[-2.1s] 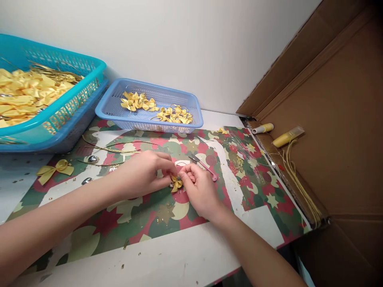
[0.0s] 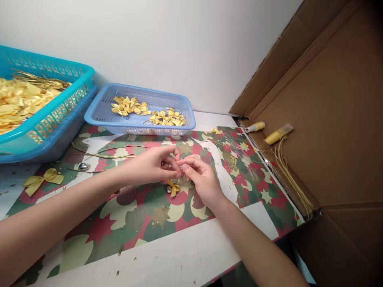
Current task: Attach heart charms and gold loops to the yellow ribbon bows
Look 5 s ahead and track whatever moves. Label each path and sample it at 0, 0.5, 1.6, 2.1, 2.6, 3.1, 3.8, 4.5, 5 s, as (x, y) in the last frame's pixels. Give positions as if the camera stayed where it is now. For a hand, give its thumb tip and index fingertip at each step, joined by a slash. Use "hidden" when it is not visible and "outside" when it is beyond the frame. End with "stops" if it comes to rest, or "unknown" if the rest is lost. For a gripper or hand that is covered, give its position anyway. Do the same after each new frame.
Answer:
yellow ribbon bow with heart charm and gold loop: (173, 187) (174, 188) (173, 189) (173, 187) (172, 189) (172, 190) (172, 191) (172, 194) (171, 196)
left hand: (184, 174)/(177, 164) (181, 178)/(174, 169) (180, 178)/(171, 169) (179, 172)/(174, 164) (177, 178)/(177, 170) (175, 182)/(176, 173) (175, 182)/(175, 170) (170, 186)/(175, 173) (170, 188)/(173, 174)
right hand: (182, 164)/(175, 166) (188, 159)/(183, 159) (181, 176)/(176, 177) (181, 173)/(179, 178) (180, 175)/(177, 179) (180, 175)/(177, 180) (184, 170)/(181, 174) stops

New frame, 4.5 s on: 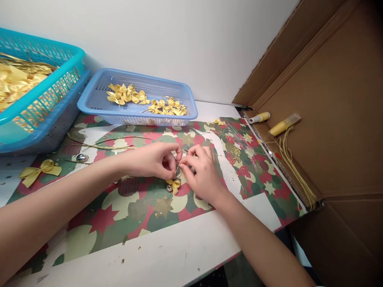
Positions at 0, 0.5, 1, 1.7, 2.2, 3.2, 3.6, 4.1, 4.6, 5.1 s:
yellow ribbon bow with heart charm and gold loop: (174, 185) (173, 187) (173, 188) (173, 189) (176, 190) (184, 182) stops
pink thread snips: hidden hidden (191, 152) (191, 152) (195, 156) (210, 163) (200, 176) (200, 176) (201, 177) (207, 155)
left hand: (171, 177)/(177, 164) (172, 179)/(175, 165) (171, 180)/(174, 167) (167, 181)/(170, 171) (168, 183)/(169, 176) (177, 182)/(182, 183) (178, 183)/(184, 182) (180, 185)/(183, 182) (180, 184)/(184, 182) (173, 153)/(174, 148)
right hand: (183, 163)/(181, 168) (184, 161)/(182, 166) (186, 159)/(184, 163) (190, 156)/(187, 161) (196, 147)/(192, 148) (203, 161)/(211, 172) (194, 175)/(208, 183) (191, 175)/(205, 185) (191, 175)/(205, 183) (198, 162)/(214, 167)

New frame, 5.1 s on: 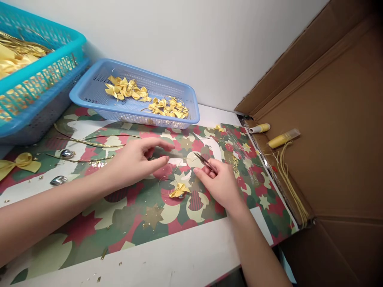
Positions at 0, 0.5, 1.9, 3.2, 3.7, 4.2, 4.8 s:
yellow ribbon bow with heart charm and gold loop: (180, 191) (180, 179) (180, 186) (179, 191) (181, 185) (185, 176) (188, 177)
pink thread snips: (206, 163) (213, 169) (208, 163) stops
left hand: (170, 158)/(171, 152) (181, 166)/(173, 173) (182, 188)/(165, 197) (184, 193)/(167, 202) (177, 181)/(165, 191) (182, 167)/(175, 174) (173, 172)/(176, 178)
right hand: (195, 170)/(211, 177) (189, 173)/(209, 180) (185, 185)/(195, 197) (185, 190)/(193, 201) (189, 181)/(191, 192) (193, 178)/(193, 190) (195, 166)/(195, 179)

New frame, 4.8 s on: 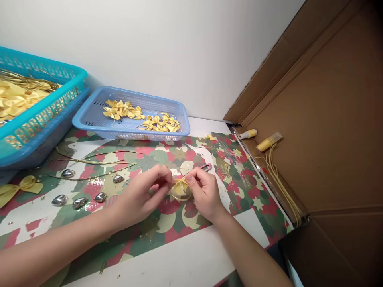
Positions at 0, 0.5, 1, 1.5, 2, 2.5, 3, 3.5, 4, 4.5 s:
yellow ribbon bow with heart charm and gold loop: (181, 185) (188, 186) (182, 181) (182, 180) (180, 177) (178, 176) (177, 176) (174, 171) (173, 170) (171, 158)
pink thread snips: (203, 169) (203, 169) (203, 169) (203, 169) (203, 169) (197, 172) (195, 164) (185, 175) (186, 177) (198, 157)
left hand: (167, 182)/(170, 187) (181, 188)/(179, 186) (181, 183)/(180, 174) (180, 180)/(175, 181) (179, 179)/(176, 178) (178, 180)/(174, 181) (175, 178)/(170, 182) (168, 176)/(165, 181) (167, 175)/(164, 180) (166, 162)/(162, 167)
right hand: (187, 174)/(188, 187) (190, 176)/(181, 183) (205, 163)/(198, 168) (187, 180)/(189, 192) (178, 183)/(181, 194) (199, 175)/(199, 167) (200, 167)/(199, 169) (187, 179)/(186, 179) (188, 181)/(188, 183) (203, 163)/(200, 165)

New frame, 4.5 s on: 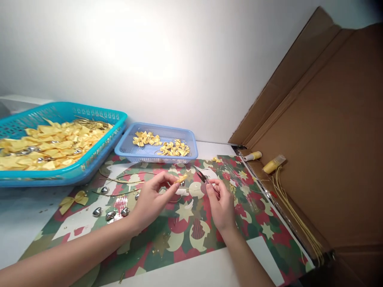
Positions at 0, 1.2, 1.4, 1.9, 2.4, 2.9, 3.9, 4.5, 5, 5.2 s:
pink thread snips: (205, 179) (211, 192) stops
short gold cord: hidden (173, 204) (173, 203) (174, 199) (175, 195) (170, 194) (172, 203) stops
left hand: (179, 183)/(176, 187) (115, 216)/(118, 212) (113, 218)/(117, 214) (175, 209)/(174, 218) (172, 196)/(157, 209) (163, 179)/(158, 192) (173, 200)/(171, 202) (173, 200)/(168, 208) (170, 203)/(162, 213) (169, 203)/(162, 213)
right hand: (209, 184)/(207, 186) (178, 206)/(180, 204) (172, 203)/(175, 209) (165, 191)/(169, 200) (176, 191)/(175, 189) (173, 190)/(176, 197) (170, 200)/(172, 194) (168, 204)/(175, 206) (173, 201)/(176, 206) (174, 201)/(176, 206)

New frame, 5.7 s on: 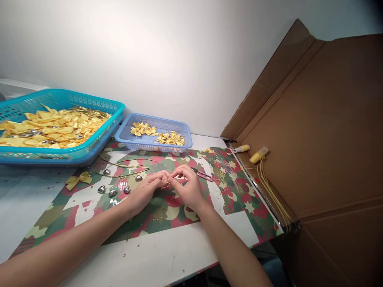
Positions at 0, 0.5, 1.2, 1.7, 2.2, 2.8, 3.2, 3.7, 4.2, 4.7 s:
short gold cord: (168, 181) (168, 180) (169, 176) (168, 179) (162, 178) (159, 182) (157, 180) (156, 180) (157, 181) (158, 184)
left hand: (167, 181)/(161, 189) (165, 177)/(161, 185) (165, 170)/(158, 184) (166, 176)/(159, 189) (157, 168)/(161, 177) (150, 175)/(154, 177) (148, 171)/(151, 176) (149, 167)/(149, 174) (157, 176)/(158, 178) (158, 173)/(159, 173)
right hand: (169, 178)/(171, 181) (172, 177)/(166, 179) (175, 177)/(173, 183) (170, 176)/(164, 189) (167, 183)/(167, 189) (170, 187)/(166, 193) (164, 187)/(162, 197) (165, 195)/(161, 202) (158, 186)/(155, 187) (156, 189)/(157, 192)

